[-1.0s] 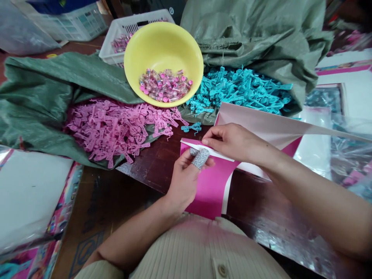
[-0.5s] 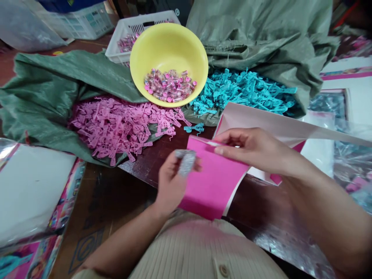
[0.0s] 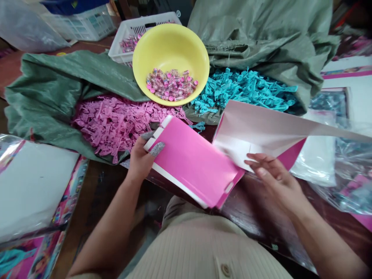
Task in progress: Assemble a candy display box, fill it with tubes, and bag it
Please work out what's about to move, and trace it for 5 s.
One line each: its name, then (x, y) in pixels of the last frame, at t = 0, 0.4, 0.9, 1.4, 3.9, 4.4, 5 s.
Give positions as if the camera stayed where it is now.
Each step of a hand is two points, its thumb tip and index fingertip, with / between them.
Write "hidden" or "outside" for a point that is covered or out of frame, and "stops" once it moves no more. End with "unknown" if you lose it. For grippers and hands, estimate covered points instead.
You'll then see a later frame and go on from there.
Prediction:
pink cardboard insert: (195, 161) (219, 180) (225, 185) (236, 193) hidden (274, 148) (251, 159)
left hand: (169, 145)/(161, 137) (214, 149)/(215, 140) (211, 151)/(212, 145) (243, 148)/(248, 166) unknown
right hand: (257, 165)/(254, 154) (241, 148)/(237, 140) (244, 149)/(245, 149) (259, 151)/(248, 155) (266, 199)/(323, 171) (323, 170)/(351, 159) (293, 174)/(293, 165)

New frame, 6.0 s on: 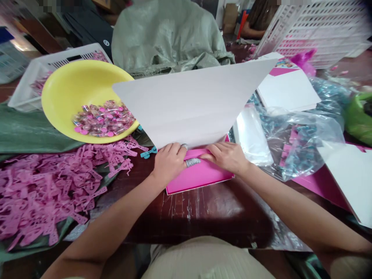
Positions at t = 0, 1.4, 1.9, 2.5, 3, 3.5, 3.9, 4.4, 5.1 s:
pink cardboard insert: (199, 170) (192, 171) (155, 179) stops
pink and white display box: (196, 132) (189, 130) stops
pink plastic toy guitar: hidden hidden hidden hidden (116, 185) (106, 211) (111, 214) (100, 205) (96, 210)
clear candy tube with pink cap: hidden hidden hidden hidden (102, 148) (104, 194) (111, 205) (104, 190) (98, 196)
left hand: (197, 161)/(184, 151) (200, 180)/(189, 163) (183, 189)/(190, 179) (123, 178)/(125, 169) (110, 194)/(112, 181) (106, 203)/(117, 193) (107, 214)/(115, 223) (97, 210)/(105, 212) (102, 211)/(111, 206)
right hand: (201, 158)/(209, 153) (195, 159)/(192, 152) (220, 116)/(213, 125) (114, 162)/(101, 152) (101, 154)/(102, 149) (103, 202)/(100, 196) (104, 215)/(93, 219) (86, 182)/(81, 171) (99, 199)/(104, 190)

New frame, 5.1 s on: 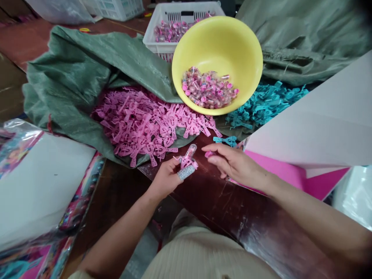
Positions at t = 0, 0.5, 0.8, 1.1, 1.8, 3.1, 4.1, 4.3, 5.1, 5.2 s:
pink plastic toy guitar: (186, 163) (202, 170) (205, 174) (206, 173) (211, 183) (252, 147) (260, 150) hidden hidden hidden
clear candy tube with pink cap: (191, 152) (210, 159) (219, 168) (217, 165) (226, 177) (261, 142) (265, 145) stops
clear candy tube with pink cap: (212, 155) (222, 172) (223, 176) (227, 179) (227, 189) (261, 150) (270, 151) stops
pink plastic toy guitar: hidden hidden hidden hidden hidden hidden hidden (146, 151) (191, 146) (196, 145)
clear candy tube with pink cap: hidden hidden hidden hidden hidden hidden hidden hidden (204, 131) (206, 140)
left hand: (196, 168)/(195, 166) (209, 177)/(207, 175) (207, 180)/(211, 174) (217, 185)/(216, 182) (217, 191)/(212, 190) (242, 177)/(239, 152) (169, 163)/(159, 151) (154, 153)/(147, 149) unknown
right hand: (208, 159)/(203, 151) (219, 178)/(213, 171) (223, 182)/(216, 176) (225, 188)/(219, 177) (231, 193)/(226, 191) (259, 147)/(261, 147) (251, 149)/(257, 134) (205, 108)/(204, 95) (211, 121)/(203, 117) (213, 133)/(203, 129)

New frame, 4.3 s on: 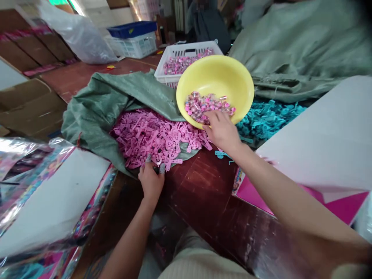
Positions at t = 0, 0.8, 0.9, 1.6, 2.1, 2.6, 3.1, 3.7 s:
pink plastic toy guitar: (154, 164) (193, 159) (198, 159) (206, 166) (193, 161) (195, 162) (202, 170) (224, 182)
clear candy tube with pink cap: hidden (202, 145) (203, 153) (210, 159) (196, 151) (197, 152) (205, 160) (238, 179)
clear candy tube with pink cap: hidden hidden hidden hidden hidden hidden (217, 171) (242, 186)
right hand: (205, 126)/(204, 115) (209, 137)/(202, 134) (211, 148)/(203, 144) (218, 164)/(212, 158) (210, 122)/(208, 118) unknown

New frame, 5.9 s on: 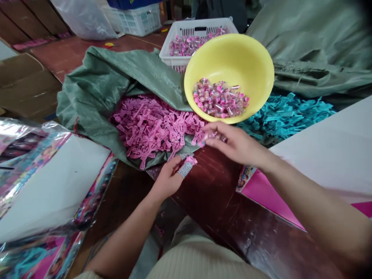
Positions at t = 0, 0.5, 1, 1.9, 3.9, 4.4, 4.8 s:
pink plastic toy guitar: (190, 161) (214, 175) (217, 196) (215, 181) hidden (263, 173) (263, 173)
clear candy tube with pink cap: (205, 139) (222, 170) (219, 187) (219, 169) hidden hidden hidden
clear candy tube with pink cap: (220, 137) (224, 159) (228, 182) (234, 184) hidden hidden hidden
pink plastic toy guitar: hidden hidden hidden hidden hidden (166, 148) (195, 156)
left hand: (191, 165)/(194, 163) (201, 180)/(214, 174) (215, 189)/(208, 202) (226, 191)/(223, 186) (212, 164)/(205, 151) (167, 159)/(168, 147) (189, 165)/(184, 159)
right hand: (206, 138)/(201, 129) (223, 173)/(219, 171) (228, 190)/(219, 177) (234, 191)/(229, 180) unknown

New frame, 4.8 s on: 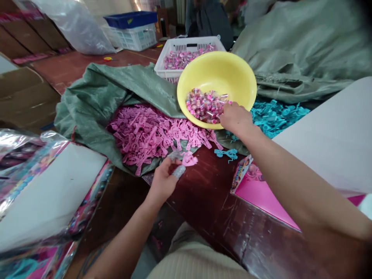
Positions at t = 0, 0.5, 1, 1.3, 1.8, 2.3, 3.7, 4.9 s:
pink plastic toy guitar: (188, 160) (199, 166) (210, 170) (207, 171) (197, 165) (196, 169) (261, 184) (264, 175)
clear candy tube with pink cap: (223, 113) (205, 151) (218, 166) (214, 170) (201, 156) (202, 159) (274, 183) (269, 170)
clear candy tube with pink cap: hidden hidden hidden hidden (218, 113) (216, 169) (277, 189) (272, 177)
left hand: (183, 168)/(179, 163) (199, 174)/(197, 161) (211, 174)/(213, 170) (201, 174)/(210, 172) (203, 171)/(203, 159) (206, 175)/(204, 166) (248, 184)/(245, 161) (261, 180)/(268, 159)
right hand: (223, 116)/(224, 110) (207, 148)/(200, 146) (220, 171)/(211, 166) (216, 173)/(209, 168) (214, 119)/(217, 115) (215, 171)/(210, 164) (273, 196)/(271, 189) (265, 184)/(265, 183)

